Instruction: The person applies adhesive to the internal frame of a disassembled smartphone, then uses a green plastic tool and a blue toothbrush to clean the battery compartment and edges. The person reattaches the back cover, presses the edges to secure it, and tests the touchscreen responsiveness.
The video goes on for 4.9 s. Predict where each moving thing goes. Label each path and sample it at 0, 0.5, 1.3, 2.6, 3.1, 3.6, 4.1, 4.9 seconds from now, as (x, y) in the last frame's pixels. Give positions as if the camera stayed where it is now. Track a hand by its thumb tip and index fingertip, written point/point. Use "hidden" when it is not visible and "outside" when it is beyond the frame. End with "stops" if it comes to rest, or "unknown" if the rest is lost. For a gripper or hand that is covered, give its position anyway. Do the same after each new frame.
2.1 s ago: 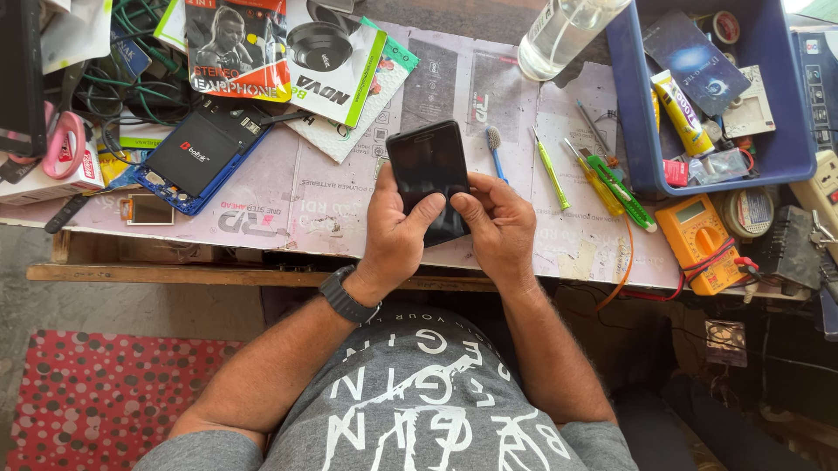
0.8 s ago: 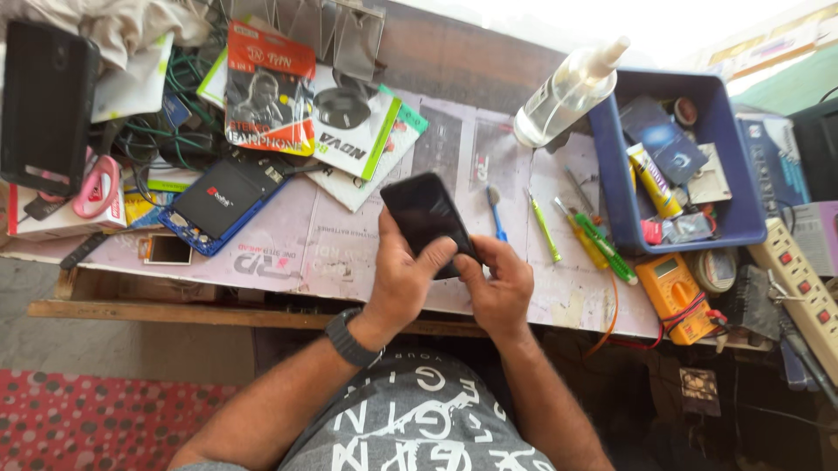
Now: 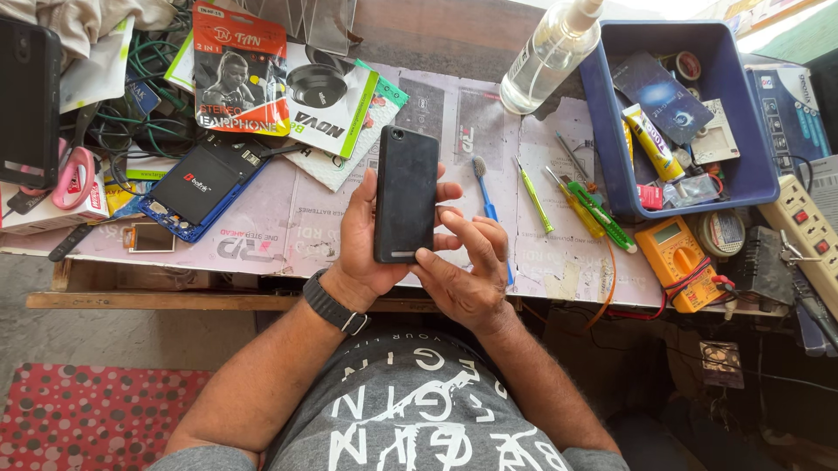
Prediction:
black smartphone: (406, 195) (409, 197) (418, 213) (429, 226) (428, 226) (428, 224) (422, 228) (408, 220)
left hand: (364, 172)/(437, 168) (403, 196)/(389, 169) (404, 200)/(408, 176) (415, 198)/(425, 187) (417, 198)/(423, 188) (412, 198)/(423, 185) (431, 229)/(423, 189) (399, 191)/(404, 173)
right hand: (407, 269)/(417, 253) (441, 238)/(429, 213) (446, 228)/(430, 219) (468, 219)/(439, 204) (469, 219)/(443, 205) (471, 216)/(440, 202) (468, 220)/(433, 214) (443, 227)/(424, 223)

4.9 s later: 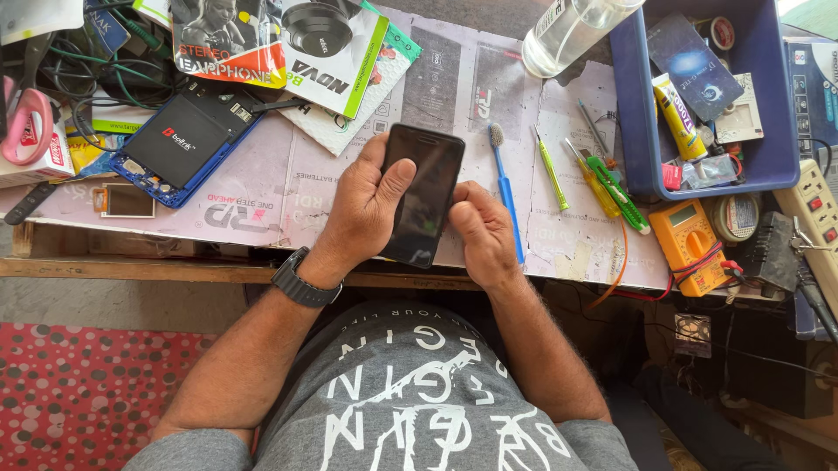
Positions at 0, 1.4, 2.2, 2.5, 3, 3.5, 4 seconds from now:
black smartphone: (419, 195) (434, 193) (428, 192) (425, 192) (428, 190) (443, 188) (440, 191)
left hand: (413, 162)/(417, 141) (429, 189)/(430, 153) (422, 185)/(414, 153) (422, 183)/(411, 152) (419, 181)/(410, 151) (406, 179)/(423, 159) (406, 176)/(419, 160)
right hand: (458, 205)/(435, 198) (442, 213)/(440, 193) (436, 213)/(439, 188) (435, 209)/(437, 187) (435, 211)/(439, 188) (462, 203)/(457, 179) (478, 197)/(458, 173)

